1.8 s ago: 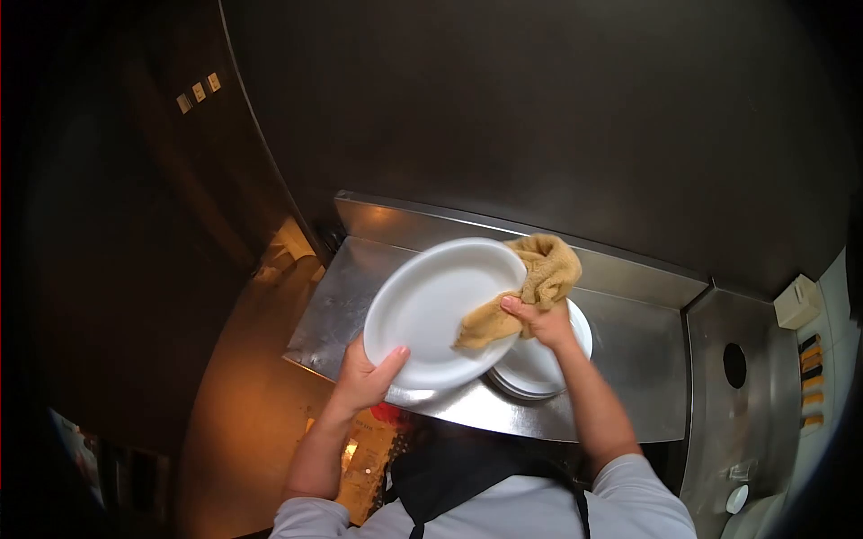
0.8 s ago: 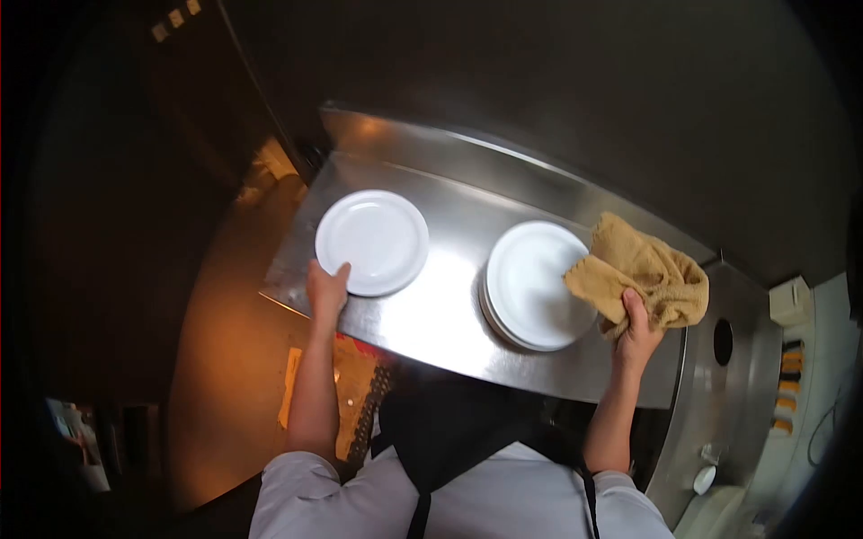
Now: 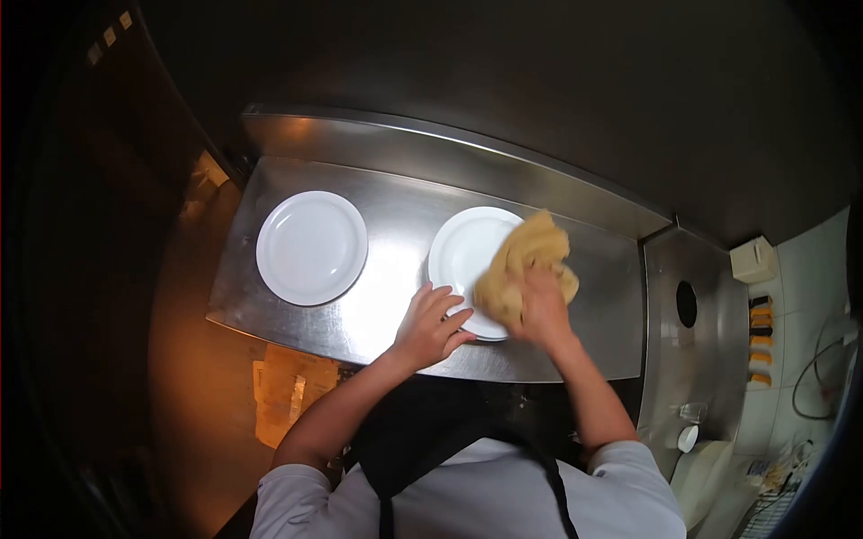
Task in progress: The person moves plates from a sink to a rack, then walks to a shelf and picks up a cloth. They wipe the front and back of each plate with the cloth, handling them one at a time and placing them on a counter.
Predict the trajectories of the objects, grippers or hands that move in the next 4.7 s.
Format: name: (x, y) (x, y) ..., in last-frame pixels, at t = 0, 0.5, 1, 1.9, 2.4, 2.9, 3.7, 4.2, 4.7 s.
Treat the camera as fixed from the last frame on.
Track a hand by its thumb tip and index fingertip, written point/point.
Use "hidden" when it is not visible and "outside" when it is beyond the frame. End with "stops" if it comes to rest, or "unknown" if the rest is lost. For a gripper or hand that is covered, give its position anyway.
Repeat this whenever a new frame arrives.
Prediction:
tan cloth: (529, 267) (537, 252) (461, 257) (479, 232) (493, 209) (550, 263) (532, 286) (446, 327) (496, 296)
white plate: (483, 269) (483, 269) (483, 269) (483, 269) (483, 269) (481, 266) (433, 263) (379, 234) (394, 236)
left hand: (469, 336)/(467, 315) (473, 333)/(460, 309) (470, 333)/(461, 309) (481, 332)/(429, 266) (482, 332)/(430, 267) (464, 254)/(434, 231) (473, 231)/(479, 251) (399, 238)/(417, 257) (348, 170)/(333, 194)
right hand: (504, 308)/(507, 275) (511, 277)/(523, 251) (451, 312)/(453, 272) (448, 269)/(456, 224) (461, 248)/(472, 208) (527, 283)/(551, 249) (504, 318)/(505, 278) (421, 402)/(428, 338) (467, 341)/(469, 277)

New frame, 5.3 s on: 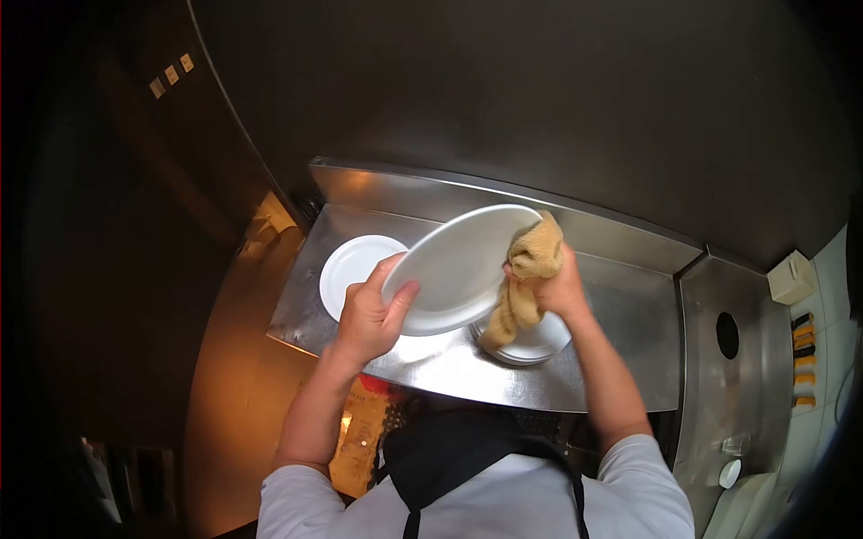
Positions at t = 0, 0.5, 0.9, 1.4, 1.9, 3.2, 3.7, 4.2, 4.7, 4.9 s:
tan cloth: (529, 269) (377, 283) (571, 263) (576, 279) (575, 283) (485, 280) (475, 279) (552, 265) (571, 312) (573, 312)
white plate: (363, 276) (363, 276) (363, 276) (363, 276) (406, 247) hidden hidden hidden hidden hidden
white plate: (461, 269) (447, 337) (342, 300) (354, 287) (381, 263) (395, 249) stops
white plate: (527, 327) (527, 327) (527, 327) (527, 327) (527, 327) (527, 327) (527, 327) (527, 327) (523, 294) (530, 286)
left hand: (415, 283)/(411, 253) (391, 294)/(380, 269) (313, 315)/(299, 305) (328, 304)/(312, 300) (356, 286)/(333, 284) (516, 361)/(482, 297) (518, 355)/(483, 301) (520, 349)/(467, 293) (500, 269)/(483, 260) (504, 265)/(487, 249)
right hand: (504, 267)/(517, 245) (392, 278)/(379, 241) (565, 256)/(588, 238) (579, 273)/(597, 259) (577, 275)/(596, 260) (475, 316)/(476, 286) (470, 310)/(467, 284) (535, 270)/(544, 245) (562, 296)/(580, 283) (571, 292)/(586, 280)

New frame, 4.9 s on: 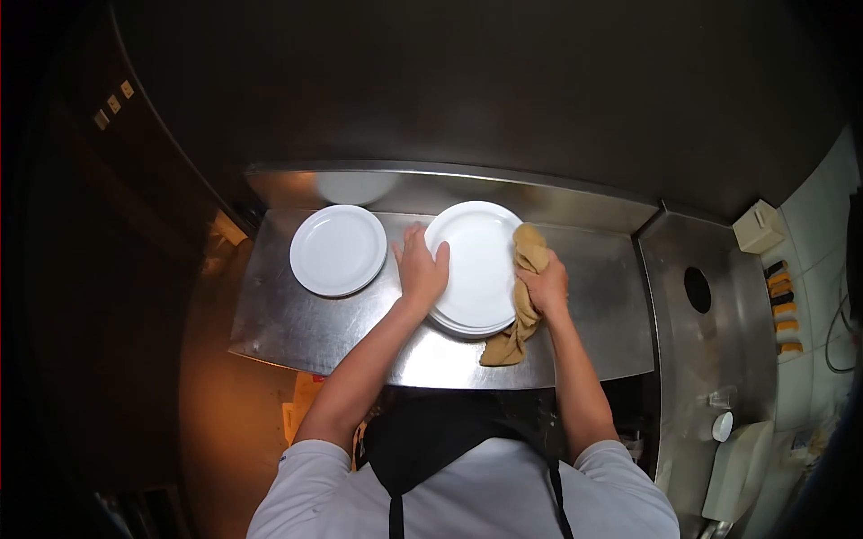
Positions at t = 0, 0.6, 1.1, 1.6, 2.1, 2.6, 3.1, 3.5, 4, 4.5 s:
tan cloth: (525, 286) (454, 290) (379, 288) (445, 323) (449, 289) (333, 187) (519, 204) (507, 257) (475, 265) (487, 305)
white plate: (476, 264) (394, 266) (397, 254) (399, 243) (418, 214) (368, 289) (318, 272) (330, 257) (336, 248) (334, 247)
left hand: (444, 246)/(425, 232) (442, 250)/(462, 270) (406, 262)/(431, 282) (347, 195)/(335, 216) (372, 260)/(369, 241) (349, 277)/(343, 256) (297, 293)/(294, 285) (310, 276)/(302, 276) (313, 276)/(294, 282) (376, 298)/(343, 281)
right hand: (520, 265)/(534, 251) (435, 309)/(444, 267) (375, 345)/(363, 288) (432, 282)/(441, 261) (457, 237)/(459, 232) (327, 168)/(333, 134) (530, 170)/(551, 160) (547, 237)/(566, 228) (495, 246)/(537, 222) (482, 315)/(470, 289)

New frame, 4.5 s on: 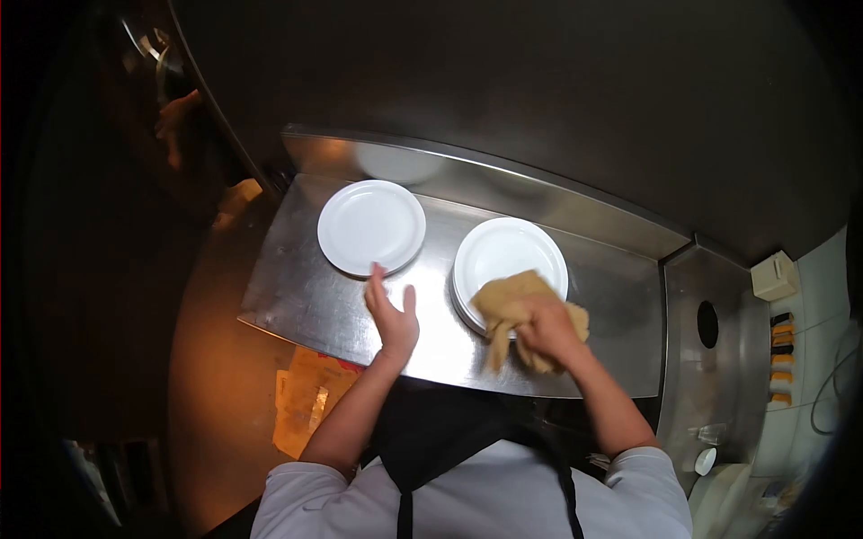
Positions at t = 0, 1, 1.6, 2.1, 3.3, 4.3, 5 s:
tan cloth: (523, 313) (525, 309) (507, 312) (499, 304) (516, 273) (531, 326) (550, 261)
white plate: (510, 274) (510, 274) (510, 274) (510, 274) (458, 302) (449, 265) (469, 256)
left hand: (411, 289)/(378, 266) (491, 332)/(483, 318) (497, 328)/(445, 279) (493, 331)/(456, 281) (500, 271)/(512, 272) (413, 195)/(404, 207) (419, 304)/(423, 273)
right hand: (517, 321)/(509, 293) (510, 310)/(522, 296) (503, 340)/(494, 304) (483, 332)/(482, 293) (500, 289)/(495, 260) (519, 358)/(498, 304) (529, 254)/(540, 228)

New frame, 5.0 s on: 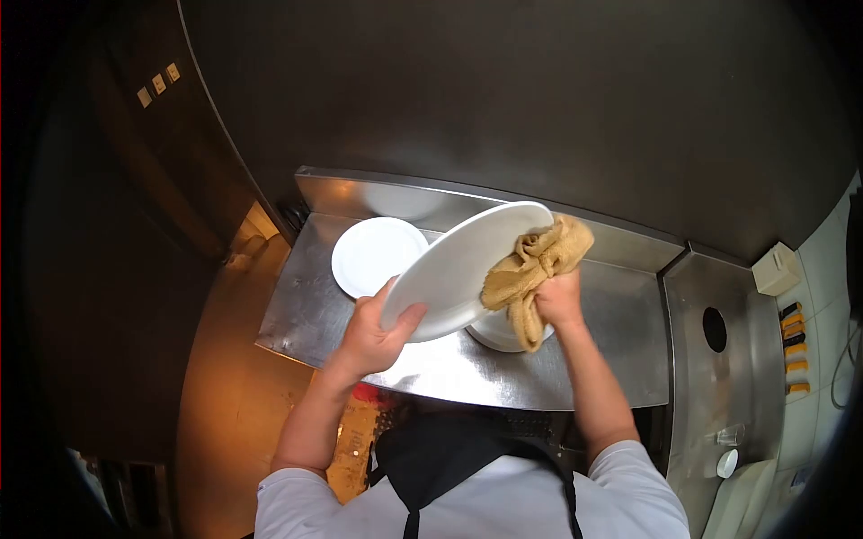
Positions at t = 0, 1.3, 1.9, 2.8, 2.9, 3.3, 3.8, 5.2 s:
tan cloth: (537, 269) (568, 307) (550, 267) (545, 296) (541, 281) (546, 305) (481, 313) (473, 278)
white plate: (465, 271) (361, 270) (380, 253) stops
left hand: (421, 307)/(424, 282) (346, 291)/(333, 287) (429, 301)/(407, 278) (489, 343)/(489, 330) (490, 342)/(490, 329) (490, 341)/(456, 300) (483, 339)/(460, 304) (457, 281)/(481, 301)
right hand: (517, 265)/(525, 242) (566, 297)/(575, 285) (546, 271)/(560, 252) (523, 320)/(531, 293) (516, 294)/(530, 267) (536, 339)/(540, 305) (488, 348)/(475, 309) (465, 298)/(463, 264)

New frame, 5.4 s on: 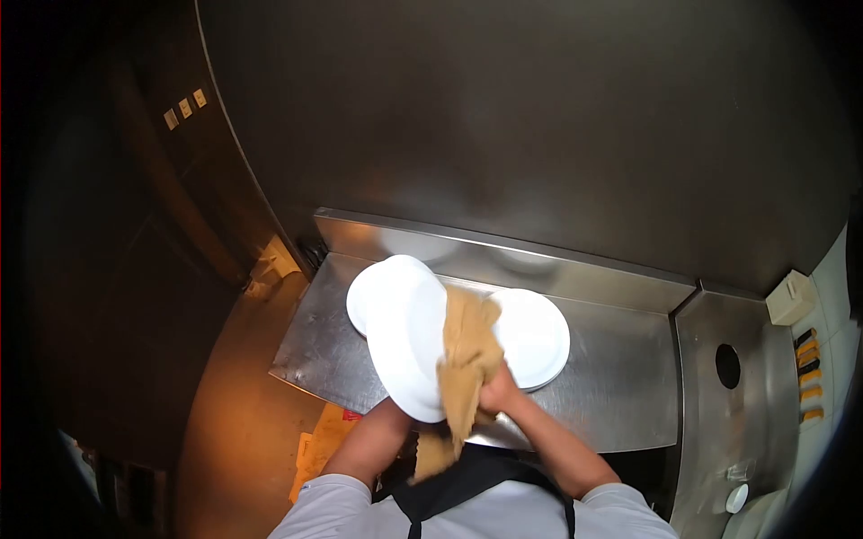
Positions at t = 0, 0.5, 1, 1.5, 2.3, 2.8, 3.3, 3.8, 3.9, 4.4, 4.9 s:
tan cloth: (465, 361) (490, 385) (513, 348) (499, 288) (563, 326) (560, 323) (491, 349) (495, 349) (525, 366) (518, 370) (482, 352)
white plate: (411, 338) (452, 332) (485, 287) (462, 347) (371, 318) (396, 300) stops
left hand: (453, 321)/(478, 341) (433, 279)/(437, 292) (455, 327)/(442, 297) (432, 353)/(439, 330) (353, 335)/(345, 325) (376, 324)/(344, 326) (497, 389)/(458, 347) (496, 384)/(465, 339) (498, 384)/(464, 339) (493, 381)/(460, 344) (480, 377)/(471, 351)
right hand: (451, 375)/(450, 340) (469, 388)/(465, 364) (530, 323)/(537, 306) (492, 303)/(487, 289) (568, 308)/(577, 294) (572, 303)/(579, 294) (494, 385)/(490, 357) (494, 385)/(492, 352) (529, 389)/(529, 360) (523, 387)/(525, 360) (484, 376)/(491, 345)

